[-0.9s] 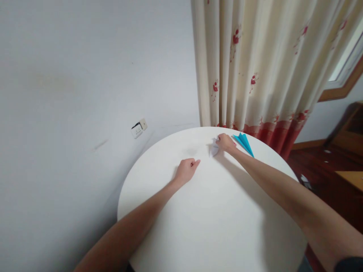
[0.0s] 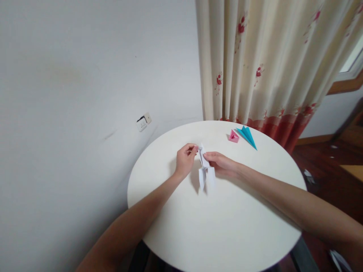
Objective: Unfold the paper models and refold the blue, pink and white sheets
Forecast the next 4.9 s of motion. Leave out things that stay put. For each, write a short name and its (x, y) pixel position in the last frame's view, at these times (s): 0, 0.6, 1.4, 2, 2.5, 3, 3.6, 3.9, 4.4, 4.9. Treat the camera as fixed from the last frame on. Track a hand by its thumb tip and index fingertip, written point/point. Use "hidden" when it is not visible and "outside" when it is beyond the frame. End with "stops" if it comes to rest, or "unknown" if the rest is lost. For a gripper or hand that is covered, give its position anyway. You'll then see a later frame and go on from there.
white folded paper model: (205, 168) (206, 170) (205, 157) (204, 155) (206, 148) (205, 147) (204, 153) (206, 155) (205, 156) (203, 157)
left hand: (198, 146)/(198, 149) (201, 148)/(198, 153) (203, 155)/(201, 155) (202, 152)/(202, 153) (203, 153)/(204, 151) (206, 156)/(204, 151) (201, 152)/(202, 145) (204, 156)/(204, 148) (205, 155)/(203, 150) (200, 155)/(203, 157)
right hand: (203, 156)/(205, 161) (200, 162)/(204, 165) (206, 155)/(206, 153) (204, 155)/(209, 153) (205, 154)/(210, 152) (204, 152)/(206, 156) stops

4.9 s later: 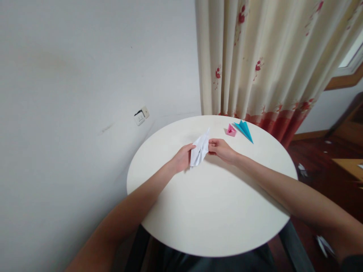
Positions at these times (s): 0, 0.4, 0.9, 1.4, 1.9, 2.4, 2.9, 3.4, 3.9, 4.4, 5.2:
white folded paper model: (200, 149) (199, 145) (198, 140) (204, 147) (204, 146) (205, 146) (206, 150) (203, 148) (202, 150) stops
left hand: (198, 147)/(200, 149) (197, 144)/(192, 147) (196, 143)/(192, 145) (204, 149)/(203, 140) (201, 147)/(198, 146) (200, 146)/(195, 146) (202, 148)/(197, 148) (199, 146)/(194, 146) (203, 148)/(199, 140) (207, 155)/(202, 138) (207, 153)/(203, 138)
right hand: (205, 150)/(205, 147) (203, 141)/(201, 147) (200, 149)/(205, 152) (203, 147)/(202, 144) (206, 144)/(209, 143) (207, 144)/(209, 144) (207, 145)/(205, 145) (206, 143)/(211, 144) (206, 144)/(210, 139) (205, 147)/(206, 147) (206, 149)/(206, 149)

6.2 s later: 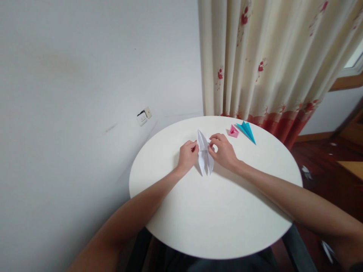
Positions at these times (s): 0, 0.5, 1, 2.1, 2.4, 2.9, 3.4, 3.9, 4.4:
white folded paper model: (204, 153) (203, 146) (204, 144) (190, 137) (193, 139) (202, 137) (202, 141) stops
left hand: (198, 145)/(202, 149) (193, 145)/(193, 130) (208, 152)/(195, 140) (187, 143)/(182, 136) (190, 145)/(189, 141) (204, 147)/(196, 130) (193, 142)/(200, 142) (202, 149)/(204, 140) (198, 145)/(203, 141)
right hand: (211, 147)/(209, 149) (216, 145)/(214, 146) (216, 141)/(213, 139) (212, 137)/(211, 130) (205, 148)/(205, 145) (210, 141)/(210, 144) (207, 146)/(205, 134) (208, 149)/(210, 145) (214, 145)/(211, 148)

